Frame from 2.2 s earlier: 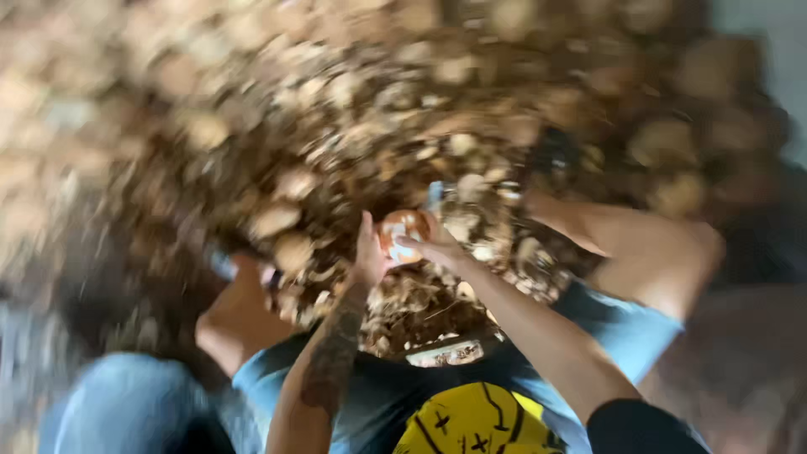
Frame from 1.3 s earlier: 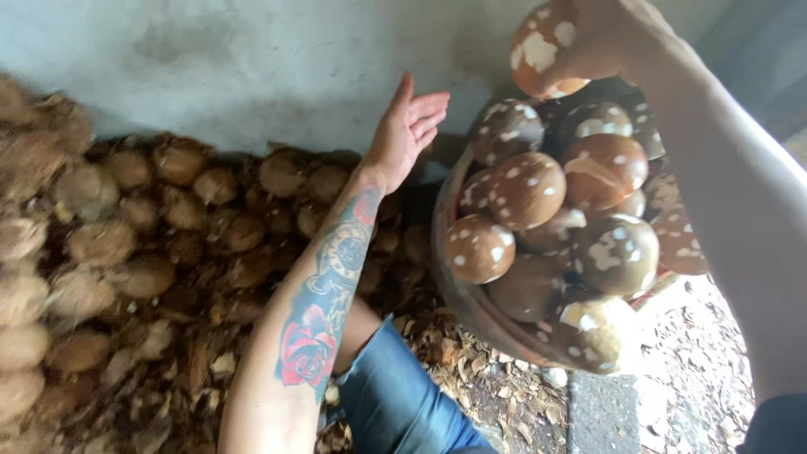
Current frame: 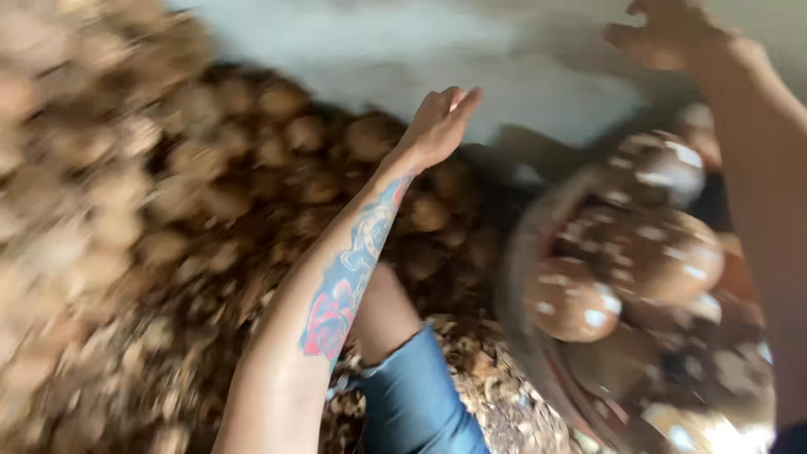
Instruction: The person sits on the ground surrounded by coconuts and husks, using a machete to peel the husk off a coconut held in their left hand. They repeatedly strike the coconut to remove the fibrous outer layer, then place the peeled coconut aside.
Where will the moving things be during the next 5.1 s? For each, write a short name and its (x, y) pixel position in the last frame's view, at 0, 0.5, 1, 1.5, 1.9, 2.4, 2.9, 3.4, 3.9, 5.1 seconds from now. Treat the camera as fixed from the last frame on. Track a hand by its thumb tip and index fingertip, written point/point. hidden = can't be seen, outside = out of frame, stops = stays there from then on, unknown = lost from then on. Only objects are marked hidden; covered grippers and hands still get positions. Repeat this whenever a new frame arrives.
curved machete with dark handle: (271, 389) (271, 389) (271, 389) (319, 374) (307, 377) (136, 424) outside outside (205, 450) (209, 432)
brown coconut with fibrous shell: hidden hidden outside (177, 436) (178, 428) (237, 452) outside outside outside outside
left hand: (480, 94)/(476, 110) (85, 335)/(110, 329) outside (206, 419)/outside (204, 421)/(160, 432) outside outside outside outside outside/(253, 450)
right hand: (602, 34)/(629, 13) (287, 158)/(299, 149) (334, 361)/(351, 343) (397, 383)/(396, 362) (382, 386)/(383, 359) (270, 448)/(264, 445) outside outside outside/(262, 429) (288, 421)/(294, 405)

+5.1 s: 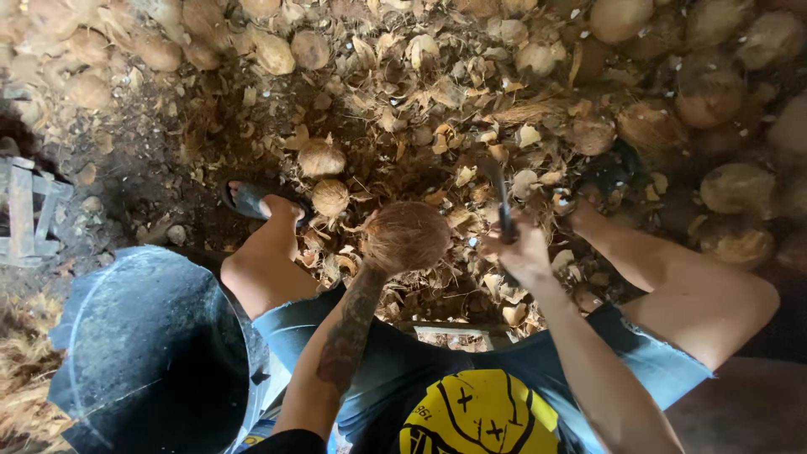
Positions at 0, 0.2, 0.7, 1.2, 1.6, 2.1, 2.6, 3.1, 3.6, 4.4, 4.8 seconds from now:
curved machete with dark handle: (501, 199) (468, 210) (491, 234) (463, 274) (510, 295) (515, 305) (518, 316) (535, 327) (493, 325) (474, 285) (583, 306)
brown coconut with fibrous shell: (407, 236) (420, 230) (401, 218) (400, 224) (395, 222) (399, 227) (400, 230) (406, 235) (410, 235) (407, 234) (417, 244)
left hand: (374, 218)/(422, 218) (380, 211)/(419, 216) (363, 211)/(391, 204) (370, 217)/(391, 214) (364, 217)/(388, 213) (369, 221)/(395, 216) (370, 220)/(392, 223) (376, 221)/(392, 225) (390, 225)/(401, 224) (381, 224)/(396, 220) (397, 228)/(409, 227)
right hand: (482, 239)/(493, 235) (454, 245)/(457, 241) (470, 282)/(478, 292) (458, 311)/(467, 330) (467, 307)/(466, 316) (461, 314)/(466, 328) (473, 329)/(479, 340) (467, 322)/(472, 326) (456, 318)/(460, 322) (468, 311)/(475, 325) (474, 321)/(475, 318)

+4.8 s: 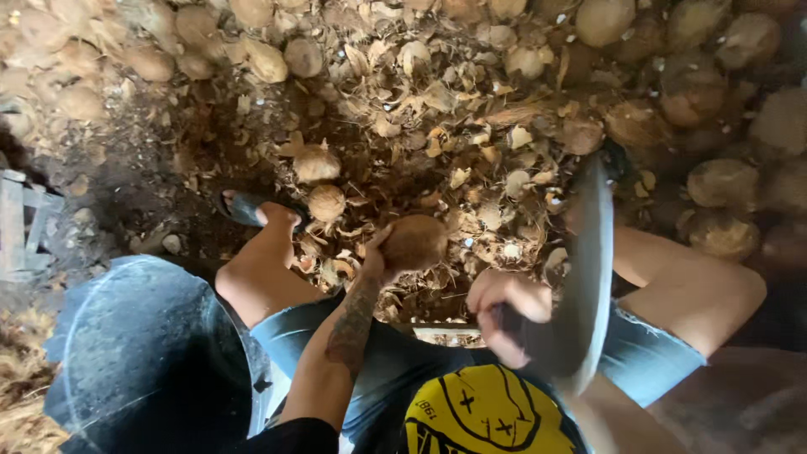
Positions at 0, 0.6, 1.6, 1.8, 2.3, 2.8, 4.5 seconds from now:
curved machete with dark handle: (577, 296) (493, 353) (483, 280) (554, 237) (507, 237) (455, 235) (458, 234)
brown coconut with fibrous shell: (414, 242) (405, 232) (385, 235) (392, 231) (392, 230) (394, 227) (385, 231)
left hand: (393, 226)/(404, 226) (384, 221)/(397, 224) (404, 224)/(394, 214) (366, 215)/(392, 216) (358, 211)/(388, 207) (370, 215)/(391, 215) (351, 212)/(379, 212)
right hand: (472, 314)/(473, 312) (446, 318)/(450, 312) (474, 321)/(479, 322) (480, 319)/(487, 320) (483, 312)/(486, 320) (469, 312)/(485, 336) (470, 304)/(483, 323)

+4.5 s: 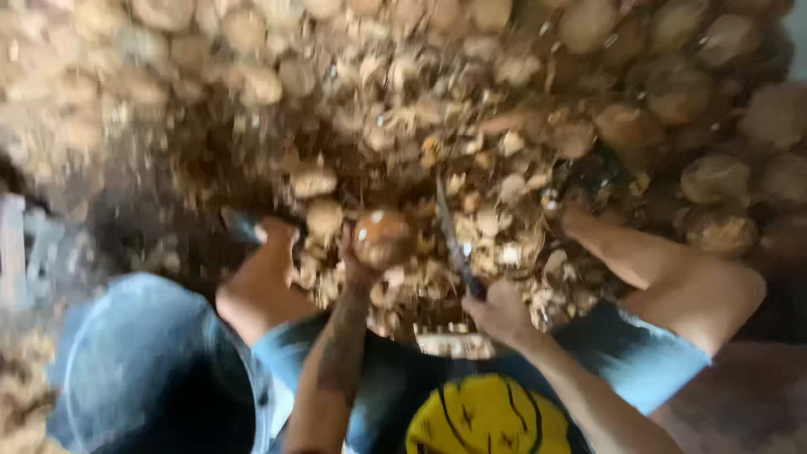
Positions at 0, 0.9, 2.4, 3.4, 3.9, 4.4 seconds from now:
curved machete with dark handle: (454, 240) (437, 278) (580, 314) (438, 271) (574, 342) (454, 253)
brown coconut with fibrous shell: (382, 240) (389, 241) (385, 247) (394, 237) (396, 236) (402, 248)
left hand: (347, 222)/(375, 221) (356, 232)/(376, 223) (359, 229)/(382, 228) (366, 229)/(390, 229) (361, 219)/(386, 216) (382, 224)/(400, 227)
right hand: (470, 309)/(483, 327) (446, 326)/(460, 341) (458, 311)/(464, 295) (444, 329)/(451, 343) (461, 331)/(458, 344) (470, 319)/(475, 320)

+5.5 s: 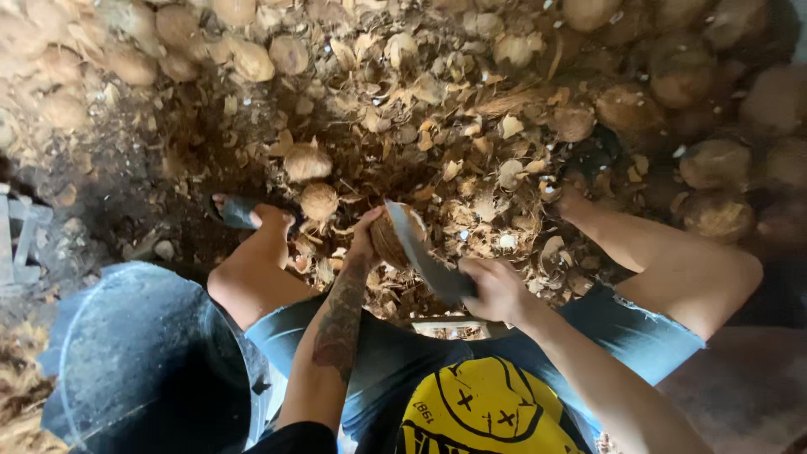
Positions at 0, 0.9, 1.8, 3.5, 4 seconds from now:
curved machete with dark handle: (424, 256) (471, 237) (443, 264) (458, 273) (445, 264)
brown coconut with fibrous shell: (393, 236) (394, 215) (389, 224) (394, 229) (391, 234)
left hand: (379, 206)/(399, 208) (361, 202)/(381, 197) (366, 208)/(383, 204) (363, 203)/(384, 205) (373, 205)/(391, 210)
right hand: (462, 305)/(460, 290) (473, 292)/(475, 301) (450, 309)/(456, 313) (452, 310)/(464, 314) (454, 306)/(459, 298)

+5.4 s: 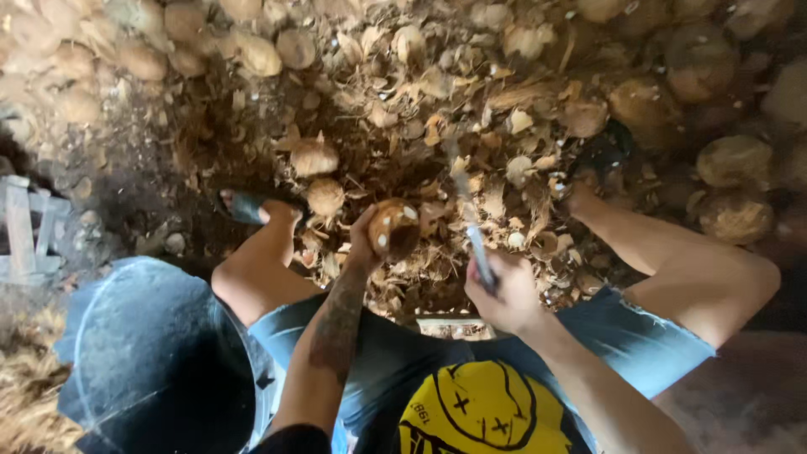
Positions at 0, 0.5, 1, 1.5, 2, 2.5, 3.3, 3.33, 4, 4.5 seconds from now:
curved machete with dark handle: (473, 233) (469, 233) (469, 253) (460, 278) (459, 267) (429, 262) (467, 265) (464, 250) (456, 218) (454, 239)
brown coconut with fibrous shell: (393, 230) (393, 234) (386, 242) (396, 232) (392, 229) (397, 231) (398, 211) (393, 210) (392, 219) (401, 229)
left hand: (374, 208)/(392, 207) (373, 214)/(396, 212) (358, 214)/(379, 212) (376, 206)/(394, 211) (370, 206)/(398, 207) (383, 208)/(405, 217) (365, 201)/(386, 190) (361, 203)/(385, 191) (362, 205)/(387, 200) (373, 206)/(398, 205)
right hand: (485, 286)/(484, 291) (473, 293)/(480, 297) (475, 302)/(487, 316) (455, 311)/(474, 321) (457, 303)/(470, 313) (473, 299)/(475, 306) (455, 299)/(464, 302) (460, 299)/(470, 309) (463, 285)/(477, 308) (463, 304)/(472, 312)

